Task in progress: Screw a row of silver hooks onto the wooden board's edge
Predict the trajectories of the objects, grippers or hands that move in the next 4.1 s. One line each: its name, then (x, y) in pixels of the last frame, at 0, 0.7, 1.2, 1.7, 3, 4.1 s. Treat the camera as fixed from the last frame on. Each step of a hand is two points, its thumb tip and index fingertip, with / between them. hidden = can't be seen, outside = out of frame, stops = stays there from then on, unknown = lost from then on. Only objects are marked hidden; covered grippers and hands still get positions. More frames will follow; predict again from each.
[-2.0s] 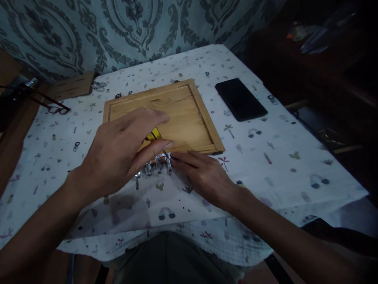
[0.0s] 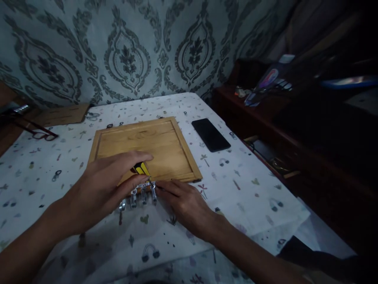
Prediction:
yellow and black screwdriver: (142, 169) (134, 164) (136, 165) (138, 164) (143, 164) (142, 171)
left hand: (146, 178)/(153, 158) (139, 172)/(145, 154) (141, 174)/(147, 155) (140, 174)/(153, 156) (150, 167)/(152, 165) (144, 175)/(148, 175)

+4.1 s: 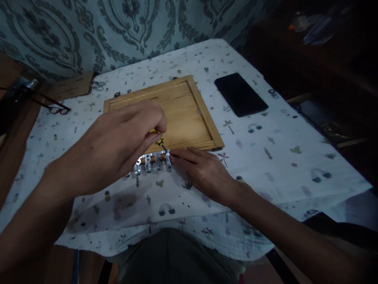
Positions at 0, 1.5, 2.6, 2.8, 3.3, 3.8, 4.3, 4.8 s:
left hand: (157, 137)/(161, 138) (163, 135)/(165, 131) (156, 137)/(162, 127) (157, 137)/(166, 128) (156, 138)/(164, 128) (155, 140)/(168, 129) (169, 144)/(165, 136) (162, 140)/(171, 130)

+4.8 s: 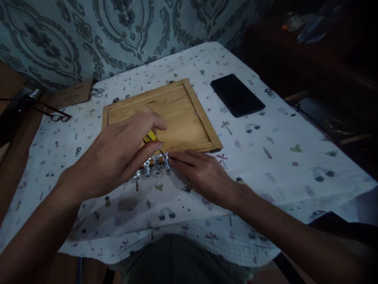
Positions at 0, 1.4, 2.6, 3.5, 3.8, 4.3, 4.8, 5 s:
yellow and black screwdriver: (151, 137) (158, 151) (161, 153) (161, 151) (162, 154) (161, 151) (157, 150) (155, 148)
left hand: (157, 145)/(165, 134) (141, 91)/(150, 107) (151, 98)/(162, 114) (170, 94)/(178, 102) (183, 105)/(191, 105) (167, 102)/(176, 103) (164, 97)/(174, 102) (156, 96)/(165, 99)

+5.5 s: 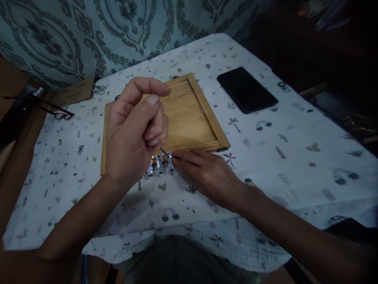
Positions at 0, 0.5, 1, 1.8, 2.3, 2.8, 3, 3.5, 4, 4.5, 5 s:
yellow and black screwdriver: (162, 150) (168, 153) hidden hidden hidden (149, 141) hidden hidden hidden (137, 134) (135, 126)
left hand: (159, 94)/(168, 97) (170, 108)/(177, 90) (170, 99)/(182, 91) (174, 109)/(183, 99) (171, 106)/(180, 105) (154, 91)/(173, 106) (179, 101)/(197, 103) (161, 93)/(177, 110) (194, 130)/(226, 137) (156, 104)/(180, 108) (142, 103)/(150, 97)

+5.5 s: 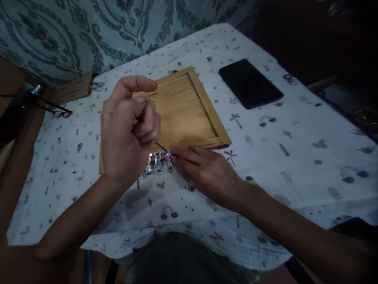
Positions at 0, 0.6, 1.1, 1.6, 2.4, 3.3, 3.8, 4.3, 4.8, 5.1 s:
yellow and black screwdriver: (138, 124) (164, 149) (152, 136) (153, 136) (155, 135) (139, 130) (143, 131) (147, 131) (153, 149) (162, 153)
left hand: (147, 99)/(152, 93) (161, 113)/(189, 98) (156, 81)/(170, 99) (171, 106)/(196, 108) (165, 90)/(183, 102) (141, 85)/(163, 101) (142, 87)/(166, 105) (147, 89)/(166, 108) (160, 104)/(174, 111) (156, 102)/(175, 106)

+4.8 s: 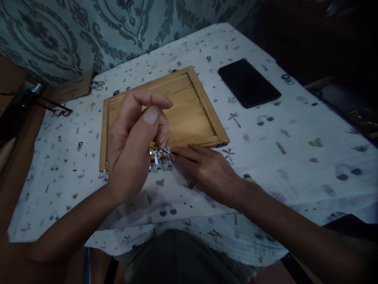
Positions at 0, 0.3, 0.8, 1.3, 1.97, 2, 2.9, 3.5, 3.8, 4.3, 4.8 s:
yellow and black screwdriver: (153, 145) (162, 149) (166, 148) (171, 148) (178, 148) (176, 147) (171, 142) (175, 145) (151, 134) (148, 126) (148, 129)
left hand: (160, 101)/(173, 108) (156, 100)/(174, 103) (195, 123)/(209, 121) (158, 98)/(173, 111) (162, 108)/(184, 119) (155, 104)/(177, 116) (161, 103)/(166, 112) (164, 108)/(176, 116) (150, 92)/(160, 103) (169, 99)/(177, 105) (157, 86)/(172, 110)
right hand: (183, 163)/(171, 158) (185, 162)/(171, 157) stops

